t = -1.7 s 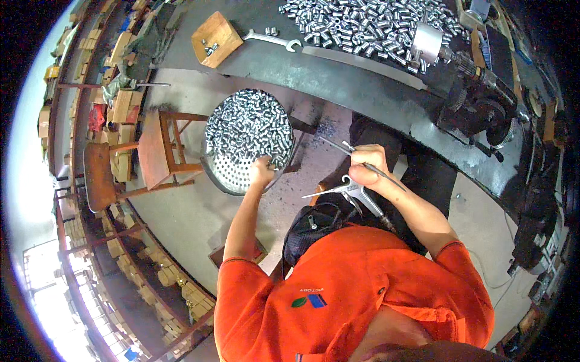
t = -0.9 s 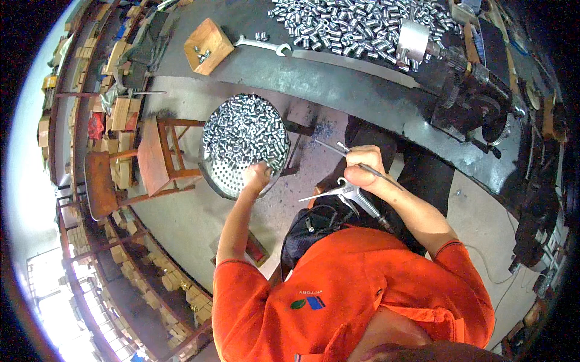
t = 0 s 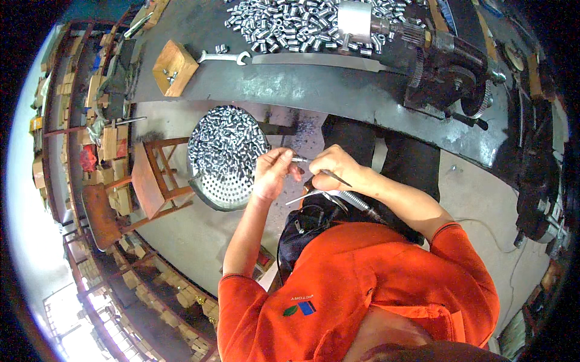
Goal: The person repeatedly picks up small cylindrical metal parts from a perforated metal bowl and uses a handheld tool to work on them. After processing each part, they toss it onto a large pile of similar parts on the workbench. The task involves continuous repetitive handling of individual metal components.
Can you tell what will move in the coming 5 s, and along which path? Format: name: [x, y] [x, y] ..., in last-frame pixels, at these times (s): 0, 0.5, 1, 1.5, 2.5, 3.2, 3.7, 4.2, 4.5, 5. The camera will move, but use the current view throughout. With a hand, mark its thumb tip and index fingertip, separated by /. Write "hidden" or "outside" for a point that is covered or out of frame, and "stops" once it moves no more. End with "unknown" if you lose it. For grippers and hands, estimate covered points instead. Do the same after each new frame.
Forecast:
thin round metal file: [323, 170] [322, 170] [335, 159] [337, 159] [335, 168] [333, 165] [324, 173] [322, 170] [336, 162] [334, 162]
short metal plug gauge: [306, 161] [309, 161] [312, 148] [314, 147] [316, 153] [315, 151] [303, 163] [307, 161] [316, 149] [306, 151]
small cylindrical metal part: [295, 159] [298, 156] [277, 149] [288, 153] hidden hidden hidden hidden hidden hidden
small cylindrical metal part: hidden hidden hidden hidden hidden [254, 179] [286, 159] [297, 156] [273, 151] [294, 154]
left hand: [287, 154]/[294, 155] [300, 158]/[304, 154] [285, 152]/[284, 145] [291, 154]/[291, 148] [236, 151]/[232, 141] [257, 179]/[253, 180] [275, 153]/[286, 156] [299, 163]/[299, 152] [280, 155]/[278, 147] [298, 157]/[296, 149]
right hand: [317, 183]/[328, 175] [315, 181]/[320, 175] [325, 175]/[340, 167] [328, 177]/[342, 167] [323, 178]/[340, 169] [323, 176]/[339, 167] [316, 185]/[328, 176] [317, 182]/[327, 174] [327, 178]/[342, 167] [320, 177]/[333, 166]

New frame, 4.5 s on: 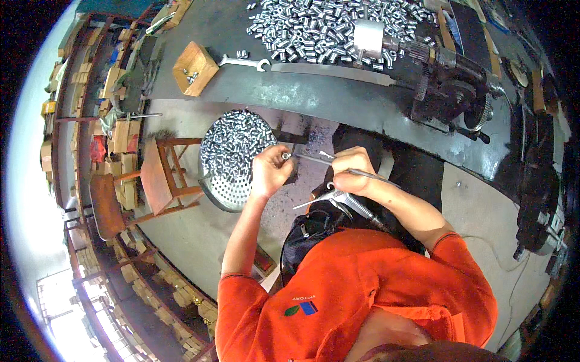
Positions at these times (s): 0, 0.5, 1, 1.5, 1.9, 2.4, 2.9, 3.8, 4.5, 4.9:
thin round metal file: [344, 169] [343, 169] [349, 163] [348, 166] [342, 171] [343, 167] [338, 174] [333, 180] [338, 171] [331, 177]
short metal plug gauge: [326, 156] [317, 157] [332, 149] [331, 156] [325, 164] [324, 157] [316, 165] [316, 172] [317, 163] [318, 166]
small cylindrical metal part: [285, 156] [305, 160] hidden hidden hidden hidden hidden hidden hidden hidden
small cylindrical metal part: hidden hidden hidden hidden hidden [257, 183] [262, 171] [308, 169] [297, 157] [309, 163]
left hand: [292, 160]/[290, 153] [308, 163]/[308, 155] [277, 29]/[269, 16] [326, 149]/[329, 151] [309, 163]/[312, 161] [262, 182]/[257, 187] [269, 170]/[271, 170] [300, 163]/[306, 164] [302, 162]/[304, 154] [307, 162]/[312, 161]
right hand: [335, 183]/[350, 174] [329, 182]/[342, 173] [338, 174]/[354, 167] [336, 176]/[348, 170] [336, 183]/[347, 176] [335, 181]/[347, 172] [330, 188]/[344, 177] [327, 189]/[338, 183] [331, 185]/[343, 177] [327, 188]/[332, 182]

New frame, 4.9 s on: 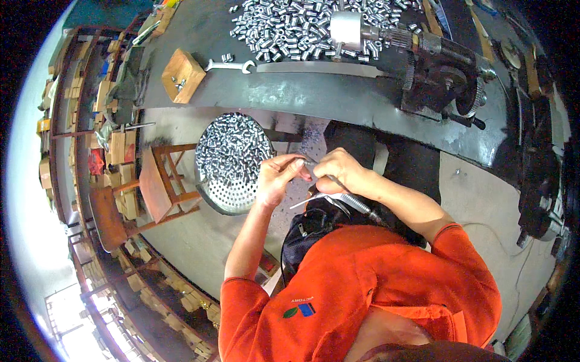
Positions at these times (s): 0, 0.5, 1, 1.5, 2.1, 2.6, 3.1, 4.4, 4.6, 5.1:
thin round metal file: [324, 175] [329, 169] [340, 167] [335, 162] [337, 165] [339, 167] [342, 159] [340, 171] [334, 170] [332, 166]
short metal plug gauge: [311, 164] [310, 164] [319, 155] [326, 156] [321, 153] [317, 151] [327, 147] [315, 157] [310, 157] [314, 161]
small cylindrical metal part: [302, 161] [299, 160] [285, 154] [280, 125] hidden hidden hidden hidden hidden hidden
small cylindrical metal part: hidden hidden hidden hidden hidden hidden hidden [283, 156] [295, 155] [307, 159]
left hand: [299, 161]/[304, 160] [299, 162]/[302, 156] [286, 159]/[286, 150] [283, 128]/[282, 118] [397, 201]/[425, 168] [452, 230]/[437, 219] [412, 303]/[430, 258] [284, 165]/[284, 153] [296, 163]/[296, 151] [305, 165]/[305, 153]
right hand: [321, 186]/[326, 179] [325, 183]/[333, 179] [331, 181]/[345, 172] [331, 182]/[350, 171] [323, 174]/[337, 165] [327, 171]/[339, 164] [335, 169]/[347, 163] [325, 177]/[339, 170] [323, 179]/[335, 171] [324, 178]/[333, 173]

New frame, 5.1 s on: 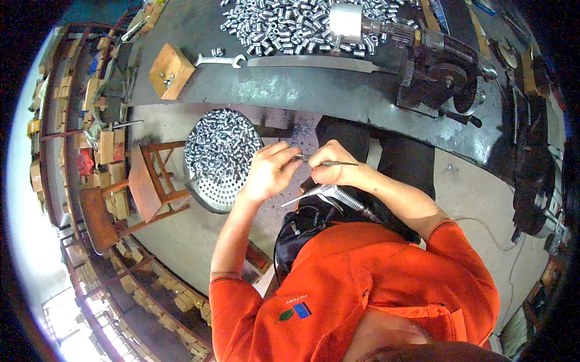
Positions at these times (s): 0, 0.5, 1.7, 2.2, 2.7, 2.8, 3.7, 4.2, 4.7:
short metal plug gauge: [305, 158] [306, 158] [304, 151] [315, 149] [314, 151] [317, 150] [310, 151] [299, 162] [302, 161]
small cylindrical metal part: [298, 157] [296, 154] [293, 152] [256, 21] hidden hidden hidden hidden hidden
small cylindrical metal part: hidden hidden hidden hidden hidden [245, 175] [255, 181] [282, 162] [293, 158]
left hand: [296, 162]/[297, 150] [300, 160]/[302, 149] [293, 153]/[293, 147] [267, 33]/[258, 23] [241, 171]/[239, 165] [249, 178]/[243, 173] [250, 174]/[249, 171] [275, 155]/[284, 158] [295, 160]/[297, 153]
right hand: [317, 175]/[326, 170] [316, 177]/[321, 172] [319, 178]/[333, 166] [322, 174]/[340, 165] [324, 177]/[335, 170] [321, 178]/[339, 167] [318, 177]/[336, 168] [314, 184]/[326, 175] [312, 183]/[319, 176]

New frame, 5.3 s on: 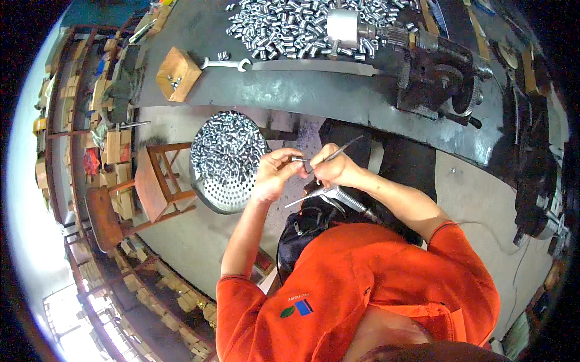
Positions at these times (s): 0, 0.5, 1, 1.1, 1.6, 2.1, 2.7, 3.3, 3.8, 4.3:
thin round metal file: [330, 157] [338, 162] [332, 165] [338, 171] [334, 165] [334, 168] [330, 170] [321, 175] [336, 165] [335, 163]
short metal plug gauge: [307, 162] [318, 149] [308, 152] [315, 156] [316, 152] [316, 154] [311, 157] [307, 167] [311, 152] [310, 151]
small cylindrical metal part: [297, 159] [277, 153] [296, 154] [290, 147] hidden hidden hidden hidden hidden hidden
small cylindrical metal part: hidden hidden hidden hidden hidden [255, 178] [261, 179] [297, 163] [275, 151] [288, 157]
left hand: [300, 162]/[302, 156] [280, 156]/[279, 148] [298, 158]/[297, 148] [292, 150]/[290, 140] [246, 18]/[238, 10] [258, 179]/[256, 178] [259, 172]/[257, 172] [297, 165]/[299, 158] [283, 156]/[282, 150] [292, 160]/[291, 152]
right hand: [318, 174]/[327, 180] [329, 178]/[343, 168] [321, 178]/[335, 169] [323, 181]/[341, 170] [323, 178]/[340, 169] [324, 181]/[339, 171] [321, 181]/[336, 172] [316, 185]/[325, 180] [324, 178]/[338, 170] [323, 179]/[337, 170]

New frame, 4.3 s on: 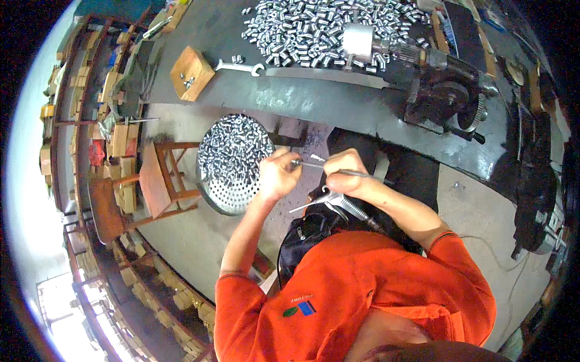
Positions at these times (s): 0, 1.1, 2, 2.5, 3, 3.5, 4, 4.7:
thin round metal file: [341, 171] [342, 176] [330, 185] [328, 184] [344, 176] [334, 174] [337, 171] [340, 173]
short metal plug gauge: [318, 158] [325, 160] [309, 171] [313, 172] [323, 161] [312, 163] [320, 158] [321, 158]
small cylindrical metal part: hidden [264, 180] [281, 169] [304, 168] [280, 159] [301, 168] hidden hidden
left hand: [299, 166]/[299, 158] [267, 180]/[264, 177] [272, 164]/[281, 167] [306, 172]/[305, 163] [284, 164]/[285, 159] [306, 169]/[305, 160] [270, 29]/[262, 19] [268, 174]/[268, 177]
right hand: [329, 186]/[343, 178] [331, 185]/[347, 178] [321, 194]/[334, 186] [320, 194]/[329, 188] [331, 188]/[347, 179] [327, 189]/[340, 180] [329, 181]/[345, 174] [329, 181]/[343, 176]

